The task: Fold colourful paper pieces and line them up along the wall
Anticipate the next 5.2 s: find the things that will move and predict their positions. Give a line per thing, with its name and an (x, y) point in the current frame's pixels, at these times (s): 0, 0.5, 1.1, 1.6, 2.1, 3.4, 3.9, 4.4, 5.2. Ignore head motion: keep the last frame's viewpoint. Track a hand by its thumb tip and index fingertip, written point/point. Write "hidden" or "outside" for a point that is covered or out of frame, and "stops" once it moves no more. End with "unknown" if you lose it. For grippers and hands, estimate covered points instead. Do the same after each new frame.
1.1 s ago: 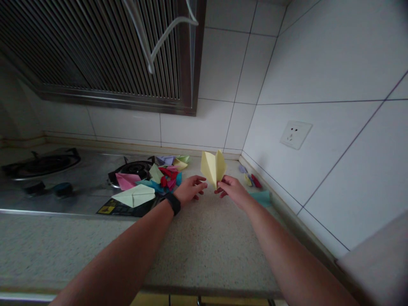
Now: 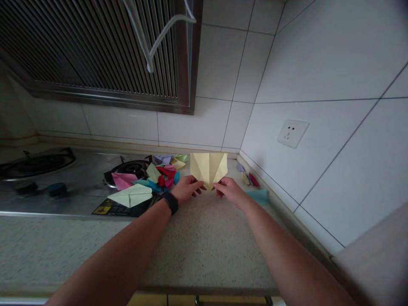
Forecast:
yellow paper airplane: (209, 168) (210, 169) (209, 170) (206, 169) (206, 170) (209, 173) (224, 181) (222, 173) (221, 172)
left hand: (205, 183)/(205, 186) (204, 183)/(204, 187) (206, 184)/(207, 187) (207, 187)/(208, 186) (207, 187)/(207, 186) (210, 191)/(212, 193) (209, 188)/(207, 187) (211, 189)/(208, 189) (211, 192)/(210, 195)

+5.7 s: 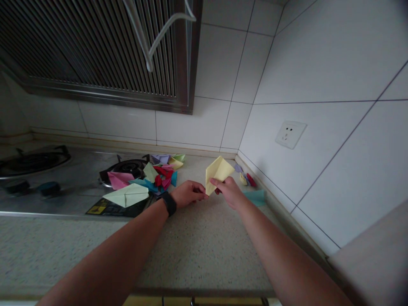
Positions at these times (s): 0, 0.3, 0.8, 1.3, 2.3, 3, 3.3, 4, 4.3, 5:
yellow paper airplane: (218, 173) (217, 173) (215, 177) (215, 179) (212, 174) (217, 175) (218, 176) (216, 181) (216, 181) (211, 174)
left hand: (209, 198)/(206, 197) (210, 199)/(205, 199) (209, 195)/(205, 200) (205, 191)/(200, 196) (207, 188)/(206, 189) (202, 182)/(204, 176) (200, 179)/(203, 177) (202, 183)/(204, 177) (202, 181)/(204, 179) (196, 174)/(198, 174)
right hand: (211, 180)/(211, 183) (211, 180)/(212, 184) (210, 181)/(209, 179) (210, 184)/(210, 182) (218, 176)/(215, 173) (219, 178)/(217, 173) (220, 178)/(218, 172) (222, 179)/(218, 176) (220, 182)/(217, 176) (231, 173)/(232, 172)

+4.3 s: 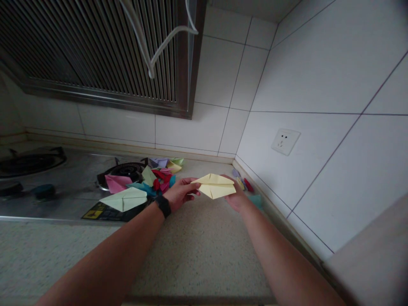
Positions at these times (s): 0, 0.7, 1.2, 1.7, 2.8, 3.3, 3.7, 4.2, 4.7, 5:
yellow paper airplane: (215, 185) (210, 179) (206, 175) (208, 176) (223, 181) (224, 184) (221, 186) (216, 188) (217, 179) (214, 180)
left hand: (201, 185)/(202, 183) (195, 178)/(196, 179) (192, 176)/(192, 176) (192, 175)/(193, 178) (193, 180)/(195, 181) (195, 183)/(198, 184) (196, 185)/(199, 186) (198, 186)/(201, 188) (206, 202)/(206, 187) (200, 188)/(201, 189)
right hand: (218, 187)/(215, 181) (229, 177)/(230, 177) (222, 188)/(218, 178) (223, 183)/(219, 177) (231, 176)/(228, 176) (229, 178)/(226, 178) unknown

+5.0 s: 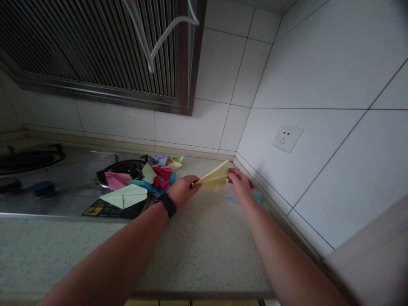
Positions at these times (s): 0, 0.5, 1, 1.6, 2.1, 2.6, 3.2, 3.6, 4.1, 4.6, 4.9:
left hand: (201, 185)/(201, 186) (194, 175)/(192, 184) (193, 174)/(190, 182) (187, 169)/(195, 185) (187, 170)/(195, 185) (186, 169)/(194, 186) (189, 172)/(193, 185) stops
right hand: (229, 173)/(226, 171) (227, 177)/(222, 171) (222, 178)/(218, 172) (228, 172)/(226, 175) (228, 171)/(226, 175) (225, 174)/(223, 177) stops

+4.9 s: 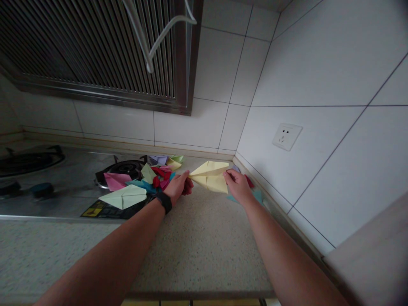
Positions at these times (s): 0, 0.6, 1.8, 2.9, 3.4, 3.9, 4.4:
yellow paper airplane: (210, 174) (210, 176) (210, 177) (210, 178) (209, 178) (218, 178) (223, 184)
left hand: (189, 171)/(192, 185) (189, 170)/(190, 185) (189, 170)/(189, 184) (190, 170)/(189, 185) (189, 170)/(189, 184) (195, 175)/(197, 187) (203, 184)/(203, 192)
right hand: (225, 173)/(224, 178) (224, 174)/(224, 179) (224, 174)/(224, 181) (223, 174)/(224, 182) (222, 176)/(224, 183) (230, 178)/(227, 176) (239, 176)/(235, 174)

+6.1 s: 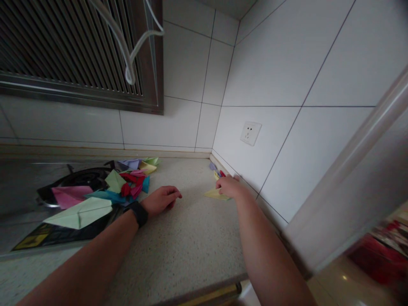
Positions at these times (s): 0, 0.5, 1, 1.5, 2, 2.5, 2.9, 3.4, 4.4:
yellow paper airplane: (218, 195) (218, 194) (217, 194) (227, 189) stops
left hand: (181, 193)/(182, 199) (181, 193)/(182, 199) (180, 194)/(182, 199) (181, 195)/(182, 200) (182, 200)/(184, 202) (181, 201)/(183, 204) (181, 200)/(184, 203) (180, 202)/(183, 204) (140, 182)/(135, 182)
right hand: (222, 193)/(218, 191) (224, 195)/(219, 192) (224, 192)/(219, 191) (205, 182)/(200, 185) (193, 190)/(188, 194) stops

